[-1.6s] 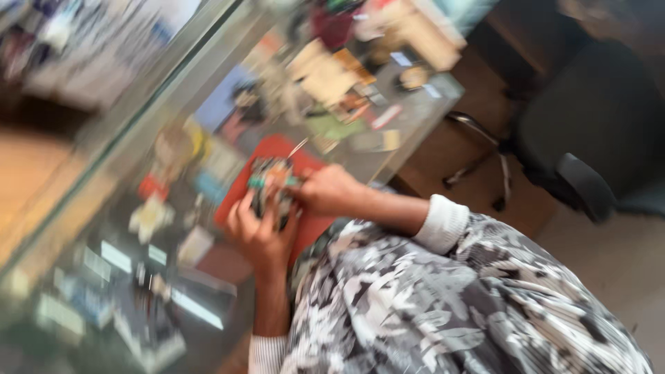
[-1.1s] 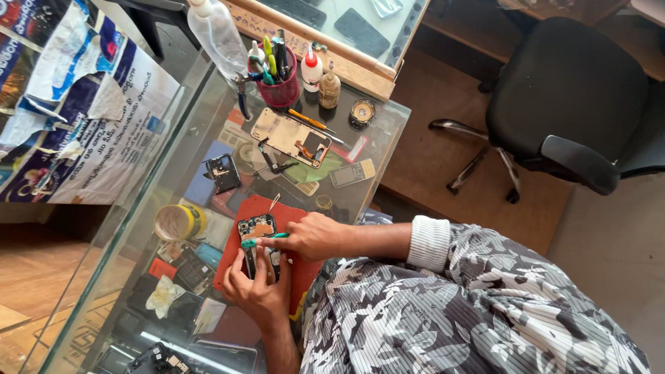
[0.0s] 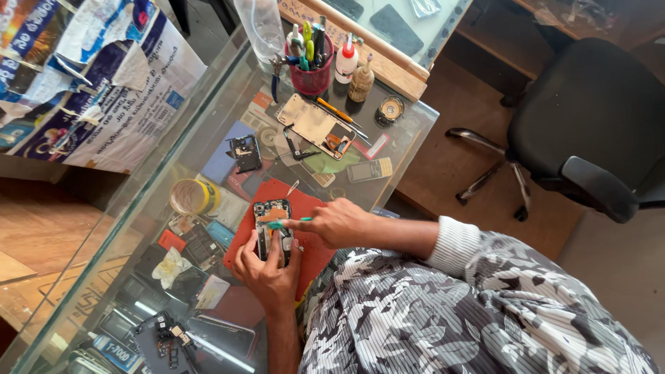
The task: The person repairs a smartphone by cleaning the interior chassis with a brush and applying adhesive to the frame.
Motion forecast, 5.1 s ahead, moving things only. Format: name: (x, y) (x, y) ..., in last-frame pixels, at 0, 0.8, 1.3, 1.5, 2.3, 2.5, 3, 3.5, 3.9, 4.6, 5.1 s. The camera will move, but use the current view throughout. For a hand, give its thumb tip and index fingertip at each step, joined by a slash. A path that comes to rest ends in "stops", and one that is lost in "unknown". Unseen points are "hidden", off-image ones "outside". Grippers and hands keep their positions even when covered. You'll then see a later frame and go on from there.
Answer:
teal toothbrush: (301, 220) (288, 222) (285, 224) (309, 222) (298, 223) (289, 224) (290, 226) (304, 228) (303, 225) (302, 228) (292, 225)
left hand: (293, 243)/(276, 232) (291, 244)/(273, 232) (292, 246)/(275, 234) (293, 246)/(275, 235) (291, 247)/(274, 236) (292, 247)/(273, 234) (294, 250)/(274, 236) (284, 236)/(269, 232) (279, 234)/(270, 232) (275, 233)/(268, 230) (269, 234)/(258, 233)
right hand: (311, 239)/(281, 222) (304, 238)/(270, 223) (302, 242)/(268, 224) (328, 234)/(287, 222) (321, 235)/(282, 222) (307, 242)/(272, 226) (308, 245)/(275, 221) (446, 178)/(459, 166) (511, 144)/(521, 142) (375, 205)/(375, 194) (310, 235)/(307, 220)

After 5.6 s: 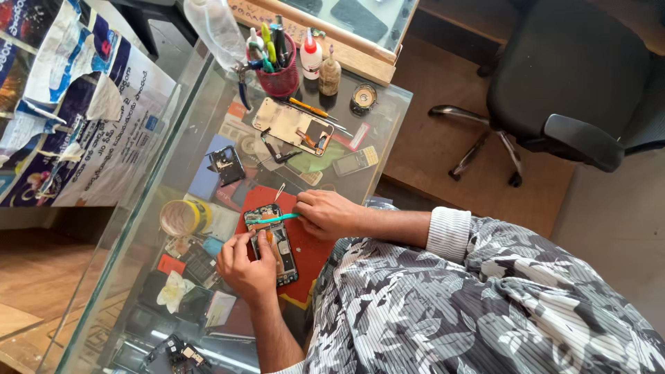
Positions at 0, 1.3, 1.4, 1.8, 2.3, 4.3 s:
left hand: (262, 233)/(252, 234) (267, 235)/(252, 239) (267, 235)/(251, 239) (267, 237)/(252, 242) (265, 231)/(251, 237) (274, 240)/(265, 231)
right hand: (304, 222)/(302, 213) (303, 225)/(301, 218) (303, 225)/(302, 217) (303, 226)/(301, 219) (299, 222)/(292, 214) (565, 35)/(546, 53)

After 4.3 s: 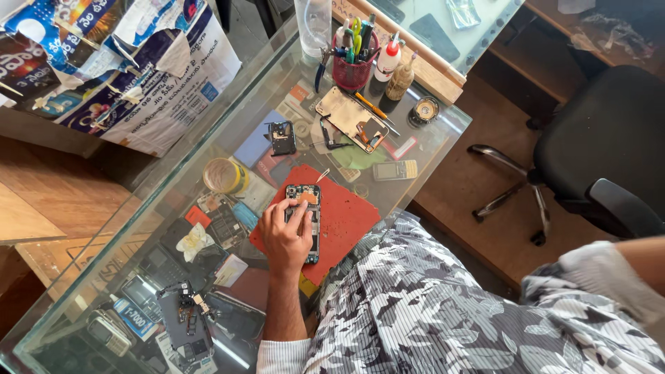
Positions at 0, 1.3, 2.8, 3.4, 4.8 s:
teal toothbrush: hidden (306, 199) (336, 197) (331, 201) (329, 203)
opened smartphone chassis: (302, 223) (290, 209) (301, 207) (300, 219) (299, 223)
left hand: (310, 213)/(305, 202) (307, 221)/(289, 209) (311, 210)/(300, 196) (300, 205)/(295, 200) (300, 204)/(287, 201)
right hand: outside/(642, 93) (337, 210)/(306, 197) (359, 212)/(328, 194) stops

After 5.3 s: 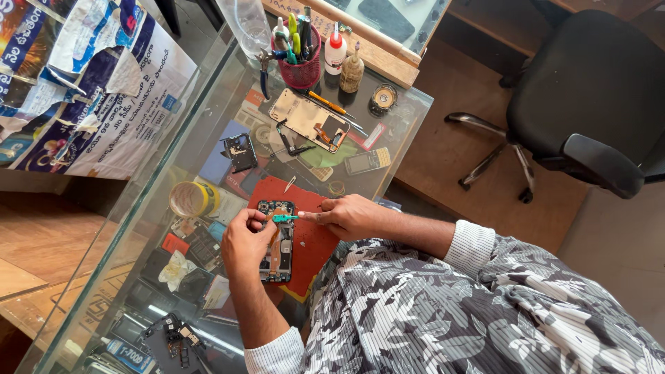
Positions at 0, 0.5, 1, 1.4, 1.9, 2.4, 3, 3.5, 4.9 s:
teal toothbrush: (299, 216) (298, 219) (285, 210) (288, 209) (289, 209) (285, 210) (285, 217) (272, 223) (277, 216)
opened smartphone chassis: (275, 241) (274, 244) (255, 232) (262, 233) (267, 238) (260, 231) (257, 234) (260, 232) (267, 232)
left hand: (274, 222)/(260, 221) (269, 226)/(260, 222) (279, 240)/(253, 227) (260, 235)/(257, 226) (255, 228)/(256, 219) (279, 233)/(261, 235) (280, 238)/(259, 227) (278, 238)/(261, 232) (284, 237)/(269, 229)
right hand: (332, 223)/(297, 215) (330, 226)/(296, 216) (316, 217)/(285, 208) (311, 215)/(288, 206) (307, 213)/(286, 203) (312, 215)/(282, 208) (315, 219)/(285, 213) (304, 228)/(271, 222) (302, 227)/(270, 216)

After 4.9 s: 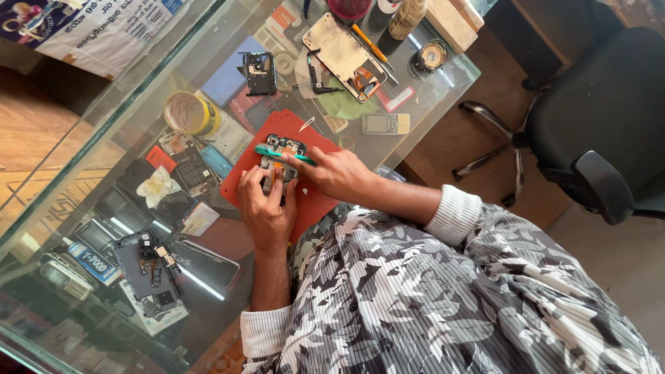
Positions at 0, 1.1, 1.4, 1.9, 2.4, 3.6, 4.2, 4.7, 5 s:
teal toothbrush: (291, 157) (284, 160) (308, 172) (314, 175) (317, 174) (313, 173) (315, 173) (296, 166) (322, 174)
right hand: (313, 176)/(285, 155) (316, 173)/(282, 159) (343, 185)/(305, 169) (346, 187)/(312, 172) (349, 194)/(313, 171) (342, 192)/(309, 169) (342, 189)/(311, 169) (321, 185)/(290, 163) (350, 190)/(319, 170)

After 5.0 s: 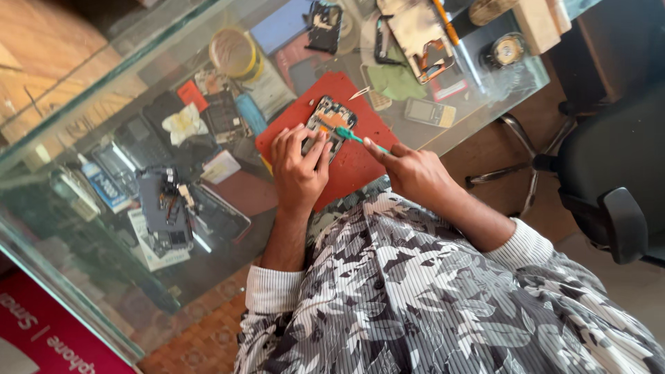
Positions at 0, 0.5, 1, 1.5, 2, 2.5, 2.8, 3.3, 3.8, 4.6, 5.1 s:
teal toothbrush: (366, 143) (364, 145) (357, 141) (351, 138) (364, 134) (363, 135) (360, 132) (360, 130) (361, 126) (356, 129) (358, 131)
opened smartphone chassis: (324, 133) (323, 134) (332, 135) (335, 140) (338, 156) (338, 156) (338, 156) (325, 151) (326, 148) (323, 151) (328, 144)
left hand: (328, 145)/(325, 133) (329, 148)/(324, 136) (335, 147)/(331, 135) (336, 149)/(333, 136) (332, 153)/(322, 136) (237, 230)/(183, 190) (331, 123)/(325, 113) (340, 140)/(334, 130) (339, 138)/(333, 128) (334, 138)/(330, 129) (346, 163)/(327, 135)
right hand: (390, 167)/(365, 139) (387, 168)/(361, 142) (380, 169)/(355, 136) (373, 162)/(349, 128) (377, 155)/(367, 119) (375, 151)/(364, 119) (372, 149)/(361, 118) (373, 148)/(364, 114) (372, 144)/(364, 110) (369, 145)/(362, 112) (376, 158)/(362, 120)

